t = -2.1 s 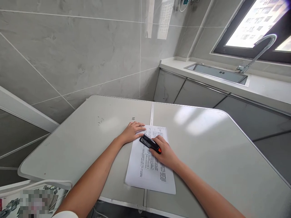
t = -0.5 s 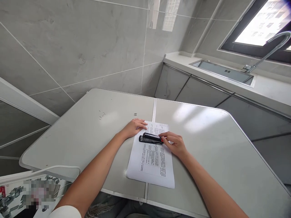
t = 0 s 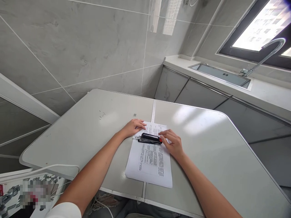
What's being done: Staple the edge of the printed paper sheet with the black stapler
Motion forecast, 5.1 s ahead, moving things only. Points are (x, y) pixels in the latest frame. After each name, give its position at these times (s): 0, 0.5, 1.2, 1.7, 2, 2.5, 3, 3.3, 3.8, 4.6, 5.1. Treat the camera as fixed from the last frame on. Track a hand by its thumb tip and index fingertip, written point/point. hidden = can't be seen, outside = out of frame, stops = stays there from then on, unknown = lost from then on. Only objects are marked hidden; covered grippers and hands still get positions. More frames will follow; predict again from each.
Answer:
black stapler with orange button: (150, 139) (155, 136) (156, 136) (153, 143) stops
small strip of staples: (135, 115) (135, 115) (135, 115) (135, 115) (135, 115) (135, 115) hidden hidden hidden (141, 134) hidden
small strip of staples: hidden hidden (136, 126) hidden hidden hidden hidden hidden hidden hidden (178, 124)
left hand: (144, 128)/(146, 130) (140, 119)/(144, 117) (139, 122)/(143, 121) (143, 124)/(143, 122) (148, 132)/(150, 130) (151, 149)/(155, 143) (137, 119)/(137, 119) (134, 120)/(138, 116) (135, 119)/(138, 118) (142, 137)/(141, 133) (142, 143)/(141, 140)
right hand: (161, 137)/(160, 140) (159, 141)/(156, 136) (160, 140)/(157, 136) (153, 145)/(153, 138) (153, 147)/(151, 142) (154, 147)/(148, 145) (174, 133)/(169, 130) (179, 132)/(176, 133) (178, 130)/(176, 132) (176, 130)/(174, 129) (154, 144)/(153, 136)

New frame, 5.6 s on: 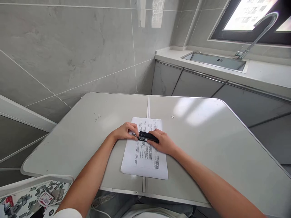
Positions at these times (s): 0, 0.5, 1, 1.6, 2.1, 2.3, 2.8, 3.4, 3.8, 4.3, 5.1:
black stapler with orange button: (149, 137) (155, 132) (151, 140) (174, 118) (171, 125) (170, 122) (168, 121) (167, 121) (167, 122) (169, 121) (147, 141)
printed paper sheet: (145, 148) (145, 148) (145, 148) (147, 145) (146, 145) (145, 150) (145, 152) (145, 152) (145, 152) (145, 152) (149, 153)
left hand: (138, 141)/(139, 137) (138, 134)/(140, 133) (145, 140)/(144, 137) (144, 131)/(147, 124) (144, 131)/(147, 125) (144, 134)/(147, 128) (145, 134)/(147, 129) (145, 135)/(147, 129) (145, 135)/(146, 129) (145, 135)/(146, 129) (131, 115)/(134, 116)
right hand: (149, 141)/(148, 136) (154, 135)/(154, 131) (151, 144)/(150, 139) (171, 120)/(174, 116) (168, 127)/(166, 121) (169, 124)/(164, 117) (169, 122)/(163, 117) (169, 122)/(164, 117) (170, 123)/(162, 119) (169, 124)/(167, 115) (149, 148)/(147, 143)

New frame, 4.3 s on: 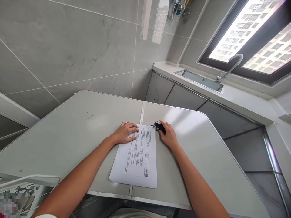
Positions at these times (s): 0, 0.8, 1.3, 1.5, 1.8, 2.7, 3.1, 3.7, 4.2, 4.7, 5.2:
black stapler with orange button: (160, 127) (138, 145) (165, 152) (165, 153) (165, 153) (165, 153) (154, 163) (138, 153) (114, 140) (114, 143) (114, 143)
printed paper sheet: (135, 155) (139, 156) (166, 164) (166, 163) (166, 163) (166, 163) (157, 170) (142, 164) (116, 153) stops
small strip of staples: (164, 123) (164, 123) (164, 123) (164, 123) (164, 123) (164, 123) (164, 123) (164, 123) (164, 123) (154, 122) (144, 119)
left hand: (137, 138)/(139, 133) (126, 118)/(129, 119) (121, 114)/(124, 117) (115, 112)/(117, 118) (113, 113)/(113, 118) (113, 113)/(113, 117) (114, 113)/(114, 117) (113, 114)/(113, 117) (101, 111)/(96, 116) (103, 111)/(99, 115) (104, 111)/(101, 115)
right hand: (161, 130)/(159, 121) (140, 151)/(139, 146) (171, 149)/(168, 144) (183, 131)/(187, 137) (186, 131)/(189, 136) (174, 155)/(162, 143) (158, 171)/(145, 162) (139, 158)/(132, 150) (112, 146)/(109, 142) (161, 124)/(158, 121) (146, 120)/(143, 119)

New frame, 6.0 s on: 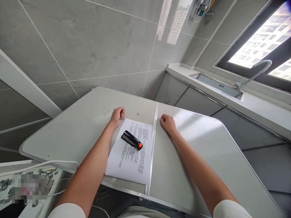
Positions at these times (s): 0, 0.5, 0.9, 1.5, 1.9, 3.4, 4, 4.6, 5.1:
black stapler with orange button: (132, 140) (132, 140) (132, 140) (132, 140) (132, 140) (155, 136) (157, 135) (154, 135) (153, 135)
printed paper sheet: (131, 151) (131, 151) (131, 151) (132, 153) (134, 151) (150, 156) stops
left hand: (125, 109)/(122, 113) (137, 122)/(139, 121) (137, 125)/(138, 123) (138, 123)/(139, 121) (137, 118)/(138, 120) (144, 128)/(145, 128) (145, 138)/(145, 132) (142, 137)/(145, 132) (144, 138)/(144, 132)
right hand: (163, 119)/(160, 120) (181, 129)/(180, 130) (158, 132)/(155, 128) (150, 137)/(149, 127) (150, 142)/(147, 143) (156, 140)/(156, 136) (166, 136)/(169, 146) (163, 138)/(169, 147) (153, 140)/(152, 136)

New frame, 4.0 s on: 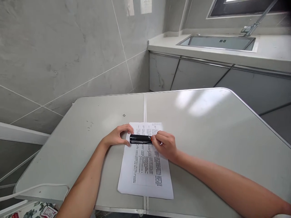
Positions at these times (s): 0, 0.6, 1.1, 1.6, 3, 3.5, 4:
black stapler with orange button: (142, 139) (140, 139) (140, 139) (141, 139) (136, 144) stops
left hand: (132, 145)/(132, 136) (131, 143)/(133, 136) (132, 145)/(132, 137) (129, 130)/(137, 134) (136, 140)/(134, 133) stops
right hand: (154, 136)/(161, 146) (153, 139)/(161, 147) (143, 143)/(140, 139) (147, 146)/(140, 148) (142, 151)/(133, 143) (145, 148)/(134, 143) (145, 148)/(134, 141)

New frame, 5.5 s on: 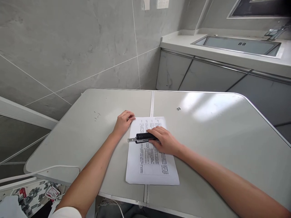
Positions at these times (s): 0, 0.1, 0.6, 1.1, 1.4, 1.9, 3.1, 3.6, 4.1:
black stapler with orange button: (147, 137) (147, 137) (151, 130) (152, 130) (152, 130) (151, 130) (152, 130) (152, 130) (149, 136)
printed paper sheet: (151, 151) (151, 151) (151, 151) (151, 151) (151, 151) (151, 151) (151, 151) (151, 151) (161, 148)
left hand: (135, 117)/(136, 118) (136, 117)/(135, 117) (141, 130)/(139, 127) (131, 125)/(139, 125) (136, 126)/(140, 127) (138, 132)/(139, 130) (135, 131)/(135, 133) (137, 132)/(139, 129) (142, 131)/(144, 130)
right hand: (151, 140)/(147, 133) (151, 139)/(148, 133) (154, 133)/(152, 129) (155, 134)/(153, 129) (154, 133)/(152, 128) (155, 133)/(153, 129) (155, 133)/(153, 129) (155, 134)/(153, 130) (151, 139)/(151, 135)

